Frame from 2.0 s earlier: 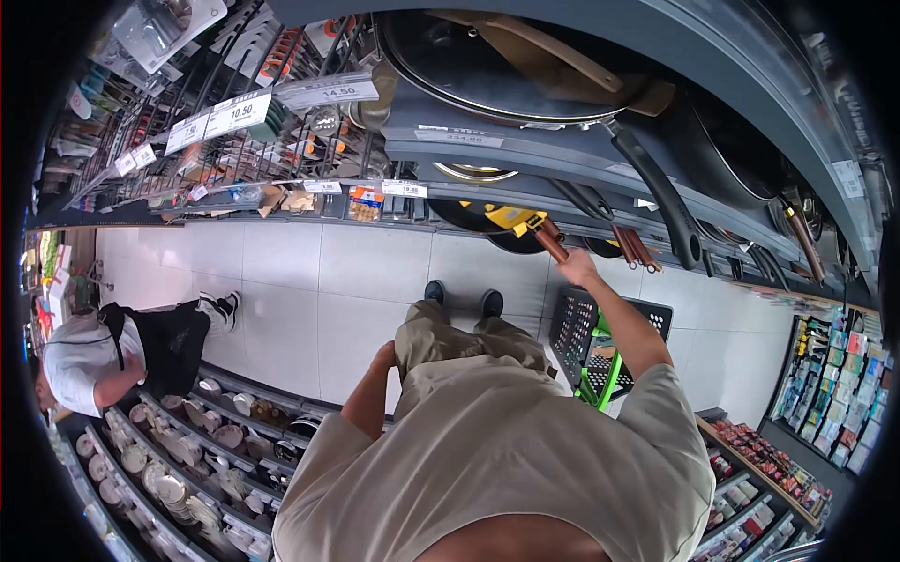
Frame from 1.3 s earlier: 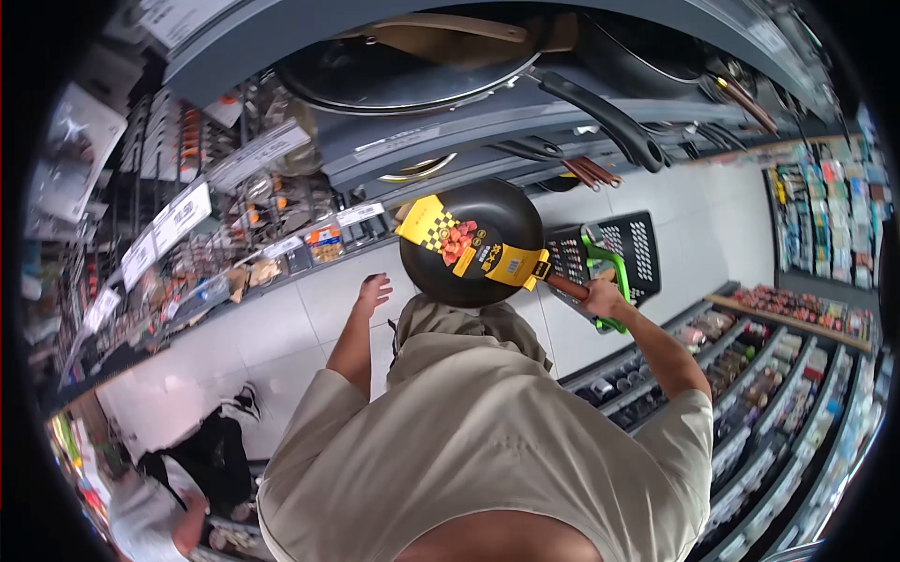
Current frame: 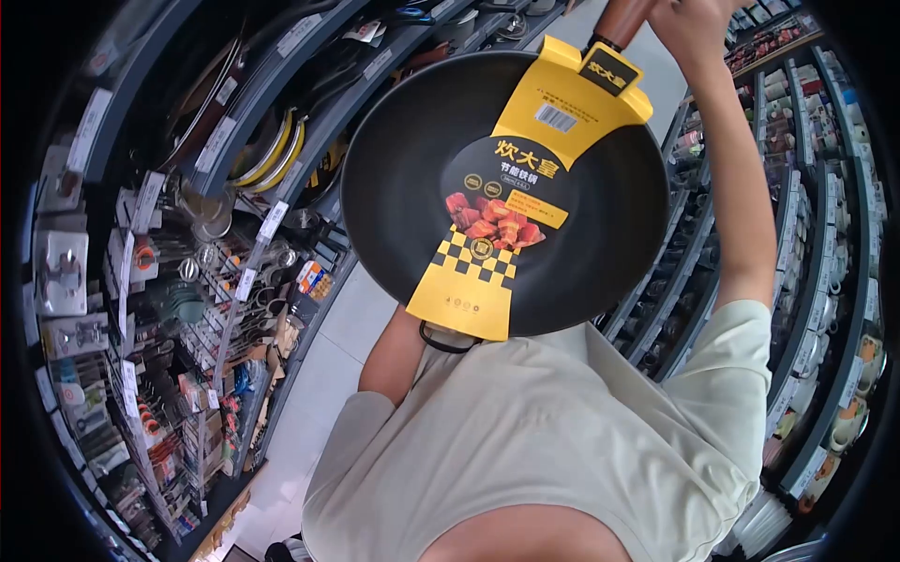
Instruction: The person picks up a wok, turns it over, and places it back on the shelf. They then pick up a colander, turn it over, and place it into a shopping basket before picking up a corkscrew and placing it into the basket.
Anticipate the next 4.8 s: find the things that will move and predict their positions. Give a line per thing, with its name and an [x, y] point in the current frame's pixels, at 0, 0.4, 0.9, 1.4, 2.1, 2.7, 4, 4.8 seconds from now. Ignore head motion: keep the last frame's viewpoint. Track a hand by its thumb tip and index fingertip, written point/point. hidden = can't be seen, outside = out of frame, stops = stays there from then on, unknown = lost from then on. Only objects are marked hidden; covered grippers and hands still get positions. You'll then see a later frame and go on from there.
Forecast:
black wok with wooden handle and yellow label: [503, 194] [500, 101] [527, 86] [485, 81] [465, 100] [468, 103] [465, 94] [462, 80]
left hand: [468, 208]/[518, 198] [460, 123]/[504, 129] [423, 80]/[467, 80] [390, 131]/[423, 124] [383, 169]/[401, 147] [380, 182]/[397, 155] [387, 175]/[402, 150] [385, 170]/[403, 146]
right hand: outside [650, 2]/outside [633, 2]/[622, 6] outside [430, 34]/[415, 19] [352, 14]/outside outside outside

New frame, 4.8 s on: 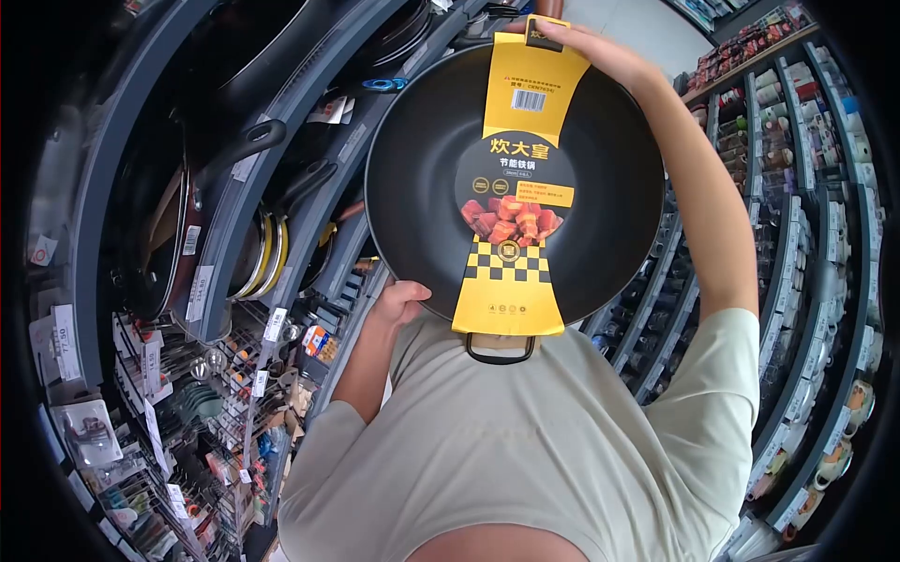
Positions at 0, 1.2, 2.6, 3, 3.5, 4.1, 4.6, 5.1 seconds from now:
black wok with wooden handle and yellow label: [515, 190] [525, 213] stops
left hand: [421, 294]/[437, 261] outside/[525, 532] outside outside unknown
right hand: [541, 30]/[527, 33] [557, 65]/[548, 85] [563, 68]/[551, 77] [563, 68]/[551, 80] [565, 68]/[551, 80] [565, 71]/[551, 83] [560, 71]/[548, 82] [557, 71]/[547, 83]

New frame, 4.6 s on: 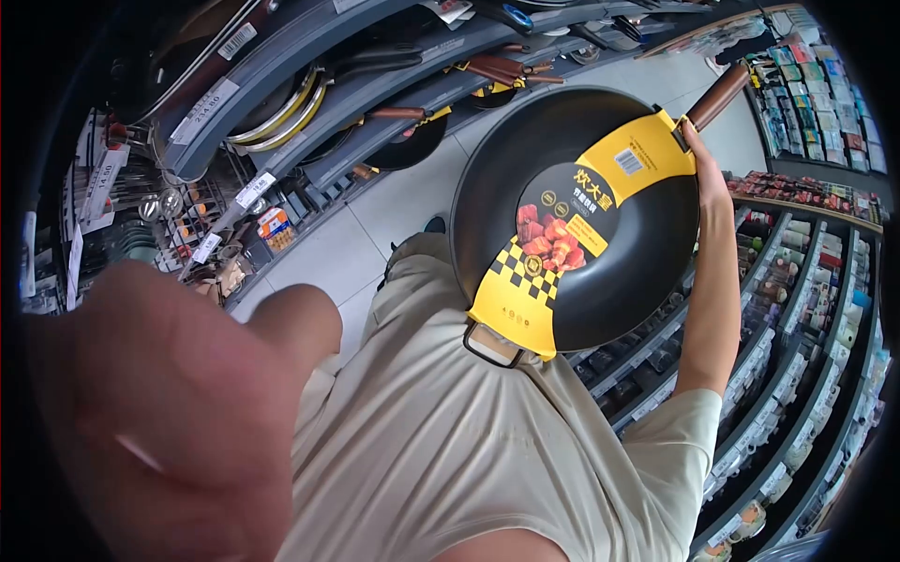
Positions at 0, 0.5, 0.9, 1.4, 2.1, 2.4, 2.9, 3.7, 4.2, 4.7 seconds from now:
black wok with wooden handle and yellow label: [574, 218] [574, 217] [574, 216] [570, 220] [579, 223] [574, 215] [592, 188] [578, 218] [579, 216] [580, 223]
right hand: [685, 123]/[667, 122] [683, 121]/[665, 122] [685, 122]/[666, 124] [678, 141]/[660, 148] [683, 127]/[660, 130] [683, 122]/[665, 124] [681, 122]/[658, 131] [680, 125]/[660, 126] [679, 130]/[659, 130] [681, 134]/[663, 132]

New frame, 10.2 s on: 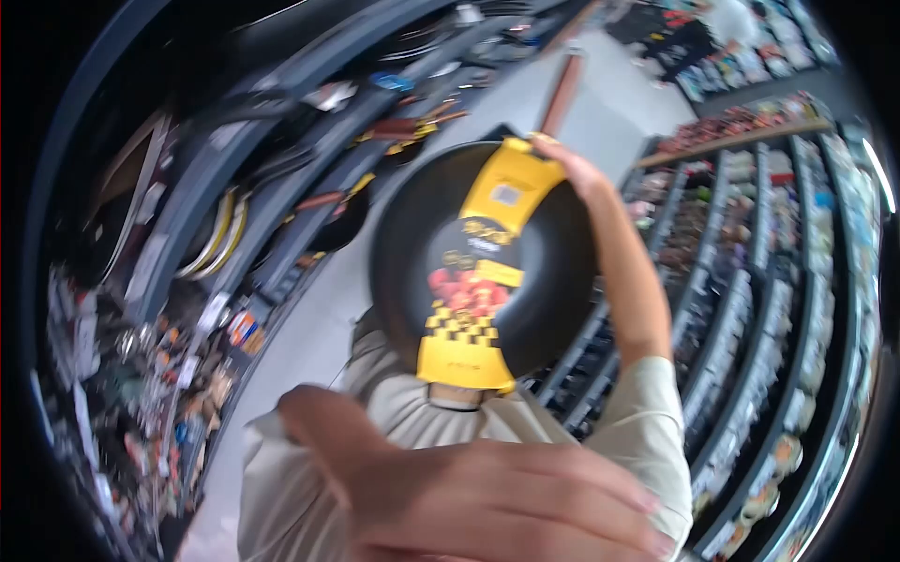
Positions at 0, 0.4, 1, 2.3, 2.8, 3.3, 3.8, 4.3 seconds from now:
left hand: outside outside outside [503, 532]/[537, 516] [525, 553]/[538, 535] [527, 556]/[512, 538] outside outside

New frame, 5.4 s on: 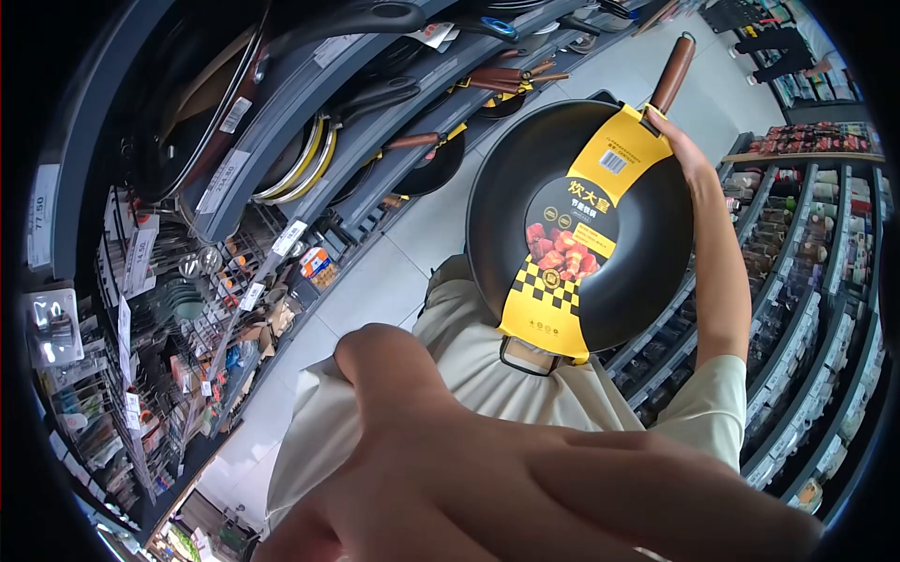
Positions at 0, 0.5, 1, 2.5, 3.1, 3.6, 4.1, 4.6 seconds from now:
black wok with wooden handle and yellow label: [579, 228] [585, 223] [624, 196] [665, 163] [439, 157] [404, 164] [368, 171] [373, 151]
left hand: outside [582, 222]/[584, 120] [508, 194]/[530, 197] [490, 227]/[499, 227] [343, 230]/[357, 222] [338, 228]/[348, 223] [322, 213]/[331, 210] [306, 217]/[309, 207]
right hand: [648, 109]/[632, 115] [649, 106]/[630, 114] [668, 100]/[651, 111] [680, 140]/[662, 137] [503, 169]/[496, 179] [421, 158]/[419, 163] [378, 143]/[379, 142] [424, 195]/[417, 194]

